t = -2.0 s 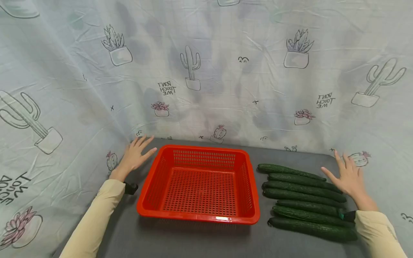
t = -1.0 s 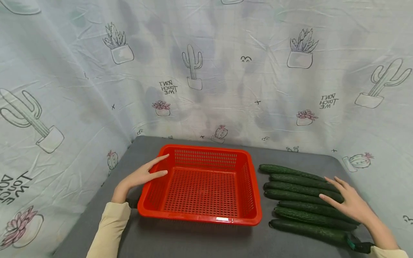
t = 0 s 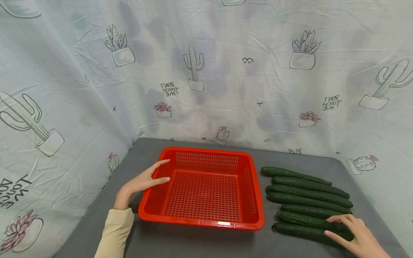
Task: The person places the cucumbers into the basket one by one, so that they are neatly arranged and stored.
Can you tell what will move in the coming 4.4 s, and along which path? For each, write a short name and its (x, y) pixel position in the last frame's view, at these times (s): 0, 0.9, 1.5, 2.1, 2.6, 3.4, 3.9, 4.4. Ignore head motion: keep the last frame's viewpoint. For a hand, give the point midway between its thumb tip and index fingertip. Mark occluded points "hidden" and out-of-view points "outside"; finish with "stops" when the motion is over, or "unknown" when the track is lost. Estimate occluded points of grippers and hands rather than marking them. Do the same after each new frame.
dark green cucumber: (317, 234) (316, 233) (317, 234) (318, 229) (313, 209) (286, 180) (257, 168) (234, 162)
right hand: (327, 229) (325, 241) (325, 242) (328, 235) (326, 216) (297, 185) (268, 172) (244, 163)

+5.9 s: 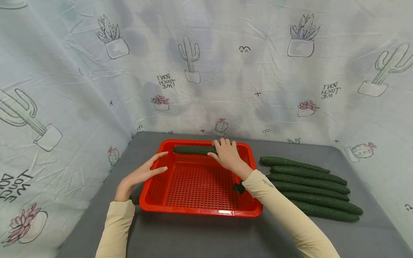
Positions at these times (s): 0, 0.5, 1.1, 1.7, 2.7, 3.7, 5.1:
dark green cucumber: (205, 150) (205, 160) (204, 165) stops
right hand: (209, 152) (207, 160) (208, 166) (209, 167) (218, 158) (245, 156) (279, 184)

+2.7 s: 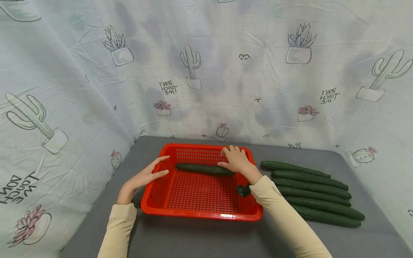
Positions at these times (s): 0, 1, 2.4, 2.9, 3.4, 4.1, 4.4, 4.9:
right hand: (218, 162) (245, 160) (278, 188) (289, 199) (302, 213) (309, 218) (306, 218) (306, 215)

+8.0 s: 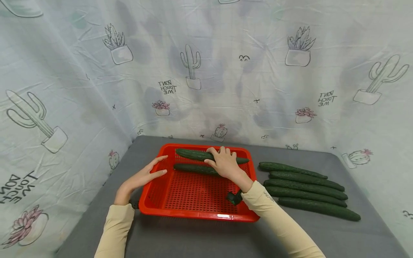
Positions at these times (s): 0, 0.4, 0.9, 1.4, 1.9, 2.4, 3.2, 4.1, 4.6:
dark green cucumber: (212, 157) (209, 159) (208, 168) (207, 172) (208, 176) (199, 196) stops
right hand: (203, 157) (200, 161) (197, 170) (197, 175) (199, 176) (200, 172) (210, 159) (229, 154) (248, 161)

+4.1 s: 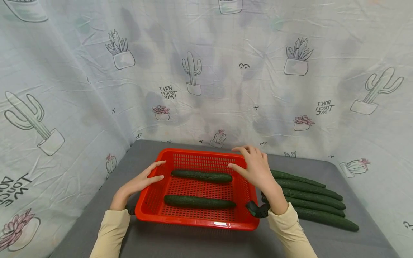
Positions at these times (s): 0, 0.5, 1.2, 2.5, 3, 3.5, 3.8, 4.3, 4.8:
dark green cucumber: (318, 216) (318, 216) (318, 216) (318, 216) (318, 217) (320, 216) (318, 212) (311, 203) (305, 190)
right hand: (229, 159) (248, 166) (285, 183) (313, 215) (311, 217) (314, 218) (311, 214) (304, 201) (295, 189)

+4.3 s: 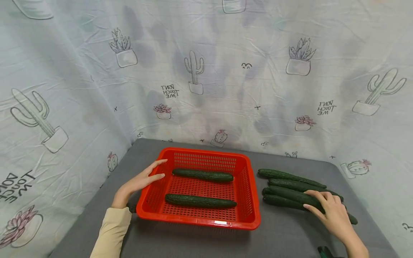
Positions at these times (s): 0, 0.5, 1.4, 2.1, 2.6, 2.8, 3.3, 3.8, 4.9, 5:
dark green cucumber: (312, 202) (306, 190) (275, 170) (248, 167) (227, 165) (217, 166) (206, 170) (205, 176) (207, 183) (207, 183)
right hand: (305, 201) (296, 188) (265, 169) (238, 167) (217, 166) (208, 167) (196, 171) (195, 179) (201, 184) (202, 183)

